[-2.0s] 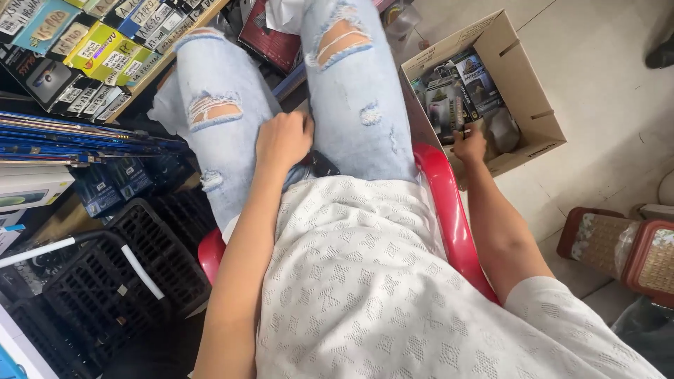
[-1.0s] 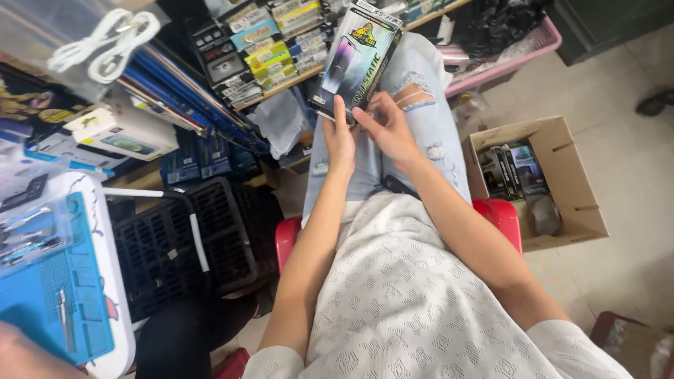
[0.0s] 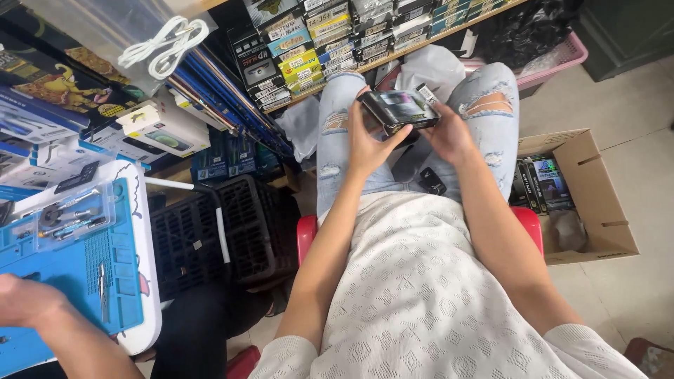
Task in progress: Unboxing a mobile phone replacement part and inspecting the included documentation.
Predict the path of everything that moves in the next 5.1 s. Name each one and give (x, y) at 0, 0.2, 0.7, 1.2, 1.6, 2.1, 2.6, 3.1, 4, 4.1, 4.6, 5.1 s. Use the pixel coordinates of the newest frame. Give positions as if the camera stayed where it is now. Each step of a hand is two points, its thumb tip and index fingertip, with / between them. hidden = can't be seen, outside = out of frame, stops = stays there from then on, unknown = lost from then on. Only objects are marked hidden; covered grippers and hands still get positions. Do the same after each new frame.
black screen protector box: (400, 108) (398, 111) (351, 111) (391, 141) (429, 163) (426, 185) (426, 185) (426, 185) (468, 115) (454, 133) (436, 143) (484, 119)
stack of white paper sleeves: hidden hidden (436, 93) (446, 92) (423, 104) (389, 127) (381, 125) (368, 130) (369, 134) (374, 134) (390, 146) (397, 147)
left hand: (411, 128)/(365, 87) (411, 129)/(364, 88) (308, 121)/(288, 108) (358, 114)/(388, 124) (401, 123)/(406, 132) (418, 135)/(383, 100) (395, 117)/(381, 107) (381, 115)/(379, 105) (358, 120)/(377, 117) (366, 118)/(385, 121) (394, 123)/(401, 123) (401, 126)/(420, 132)
right hand: (437, 101)/(426, 102) (455, 94)/(432, 95) (461, 92)/(465, 75) (458, 92)/(458, 80) (445, 95)/(450, 89) (411, 115)/(411, 105) (407, 120)/(410, 120) (391, 134)/(401, 140) (496, 63)/(497, 61) (469, 84)/(470, 68) (435, 96)/(432, 93) (483, 96)/(459, 81)

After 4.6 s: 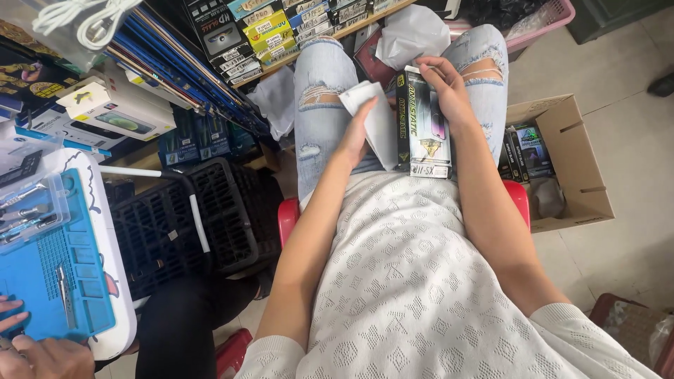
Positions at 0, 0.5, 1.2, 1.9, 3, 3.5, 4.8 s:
black screen protector box: (423, 121) (473, 91) (408, 100) (397, 99) (456, 54) (559, 150) (514, 164)
stack of white paper sleeves: (373, 123) (380, 124) (372, 118) (351, 99) (372, 120) stops
left hand: (377, 99)/(384, 98) (384, 101)/(404, 107) (392, 122)/(395, 106) (380, 101)/(376, 89) (384, 97)/(391, 100) (383, 97)/(395, 103) (386, 100)/(398, 106)
right hand: (421, 67)/(417, 63) (470, 66)/(444, 49) (434, 71)/(428, 69) (428, 63)/(426, 59) (497, 34)/(511, 27) (577, 134)/(556, 138) (513, 179)/(502, 176)

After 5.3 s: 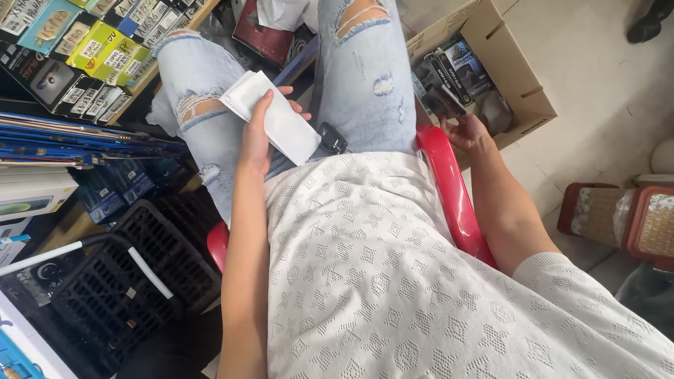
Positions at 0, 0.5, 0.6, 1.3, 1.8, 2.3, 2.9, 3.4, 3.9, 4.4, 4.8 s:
black screen protector box: (447, 103) (456, 105) (457, 108) hidden hidden hidden hidden hidden (426, 137) stops
stack of white paper sleeves: (272, 117) (272, 117) (274, 116) (270, 109) (269, 118) (266, 116) (252, 114) (249, 113) (262, 118) (257, 120) (270, 120)
left hand: (268, 92)/(289, 90) (269, 90)/(290, 89) (273, 92)/(294, 89) (271, 103)/(266, 85) (239, 101)/(253, 102) (249, 101)/(265, 106) (225, 101)/(240, 88) (206, 104)/(231, 87) (227, 102)/(248, 88) (220, 100)/(250, 90) (264, 107)/(267, 95)
right hand: (456, 114)/(449, 115) (469, 120)/(467, 129) (465, 116)/(464, 124) (304, 16)/(299, 14) (305, 26)/(307, 39) (300, 37)/(300, 38) (302, 36)/(311, 47) (306, 29)/(303, 34) (289, 50)/(287, 55) (297, 46)/(299, 42) (316, 50)/(311, 51)

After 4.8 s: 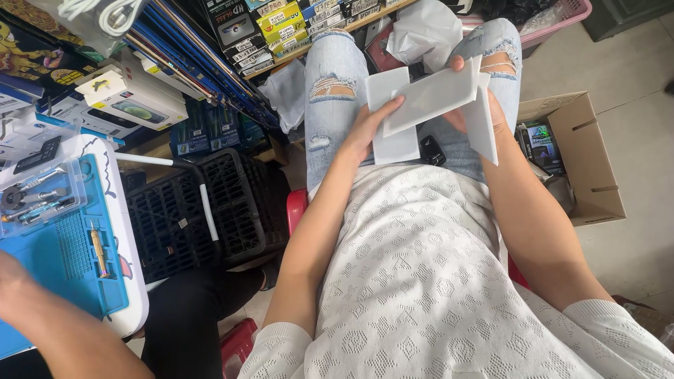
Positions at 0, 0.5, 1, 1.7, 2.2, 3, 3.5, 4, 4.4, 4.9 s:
stack of white paper sleeves: (395, 114) (387, 90) (405, 110) (391, 109) (387, 108) (357, 100) (380, 100) (419, 103) (405, 114) (405, 105)
left hand: (408, 98)/(399, 94) (384, 75)/(371, 77) (397, 101)/(402, 95) (384, 101)/(391, 102) (367, 81)/(398, 83) (360, 90)/(317, 66) (400, 96)/(359, 68) (385, 83)/(402, 85) (406, 101)/(417, 107) (395, 91)/(403, 87)
right hand: (460, 72)/(454, 73) (460, 58)/(437, 75) (443, 58)/(454, 77) (426, 78)/(418, 77) (429, 77)/(438, 56) (391, 113)/(391, 108) (398, 98)/(399, 95) (433, 72)/(434, 57) (410, 85)/(415, 66) (424, 73)/(437, 77)

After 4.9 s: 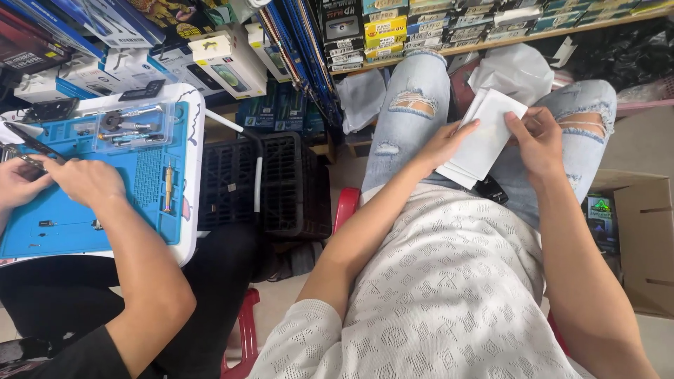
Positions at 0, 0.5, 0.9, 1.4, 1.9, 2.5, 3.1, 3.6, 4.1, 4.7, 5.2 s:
stack of white paper sleeves: (480, 138) (475, 134) (484, 139) (483, 144) (482, 147) (487, 146) (482, 138) (473, 151) (468, 147) (473, 144) (474, 147)
black screen protector with gold logo: hidden hidden hidden hidden hidden (546, 100) (582, 96) (513, 113) (508, 99) (511, 103) (512, 111)
left hand: (478, 122)/(482, 121) (470, 120)/(467, 107) (478, 125)/(482, 122) (490, 144)/(494, 137) (491, 143)/(498, 138) (489, 142)/(494, 143) (482, 131)/(483, 133) (490, 129)/(483, 141) (480, 120)/(479, 128) (479, 124)/(476, 117) (482, 127)/(478, 141)
right hand: (509, 113)/(521, 120) (551, 105)/(559, 93) (528, 110)/(535, 100) (516, 115)/(512, 106) (519, 120)/(515, 124) (546, 102)/(551, 108) (601, 96)/(594, 104) (528, 106)/(566, 79) (492, 129)/(477, 117) (482, 138)/(470, 113) (520, 108)/(547, 72)

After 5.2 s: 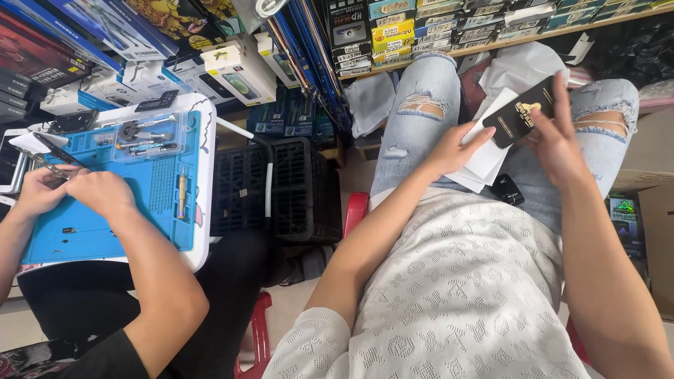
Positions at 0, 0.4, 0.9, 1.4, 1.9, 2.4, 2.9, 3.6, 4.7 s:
black screen protector with gold logo: (523, 113) (524, 106) (518, 101) (507, 91) (524, 108) (520, 104) (526, 113) (522, 115) (511, 90)
left hand: (492, 129)/(489, 143) (491, 127)/(495, 126) (485, 123)/(490, 127) (482, 114)/(483, 115) (489, 128)/(495, 127) (487, 125)/(492, 125) (491, 131)/(498, 129) (491, 130)/(498, 130) (481, 117)/(483, 121)
right hand: (532, 109)/(559, 72) (505, 133)/(497, 109) (505, 131)/(510, 94) (514, 132)/(499, 120) (540, 110)/(578, 72) (496, 146)/(488, 111) (544, 106)/(567, 73) (537, 110)/(547, 79) (494, 148)/(483, 126)

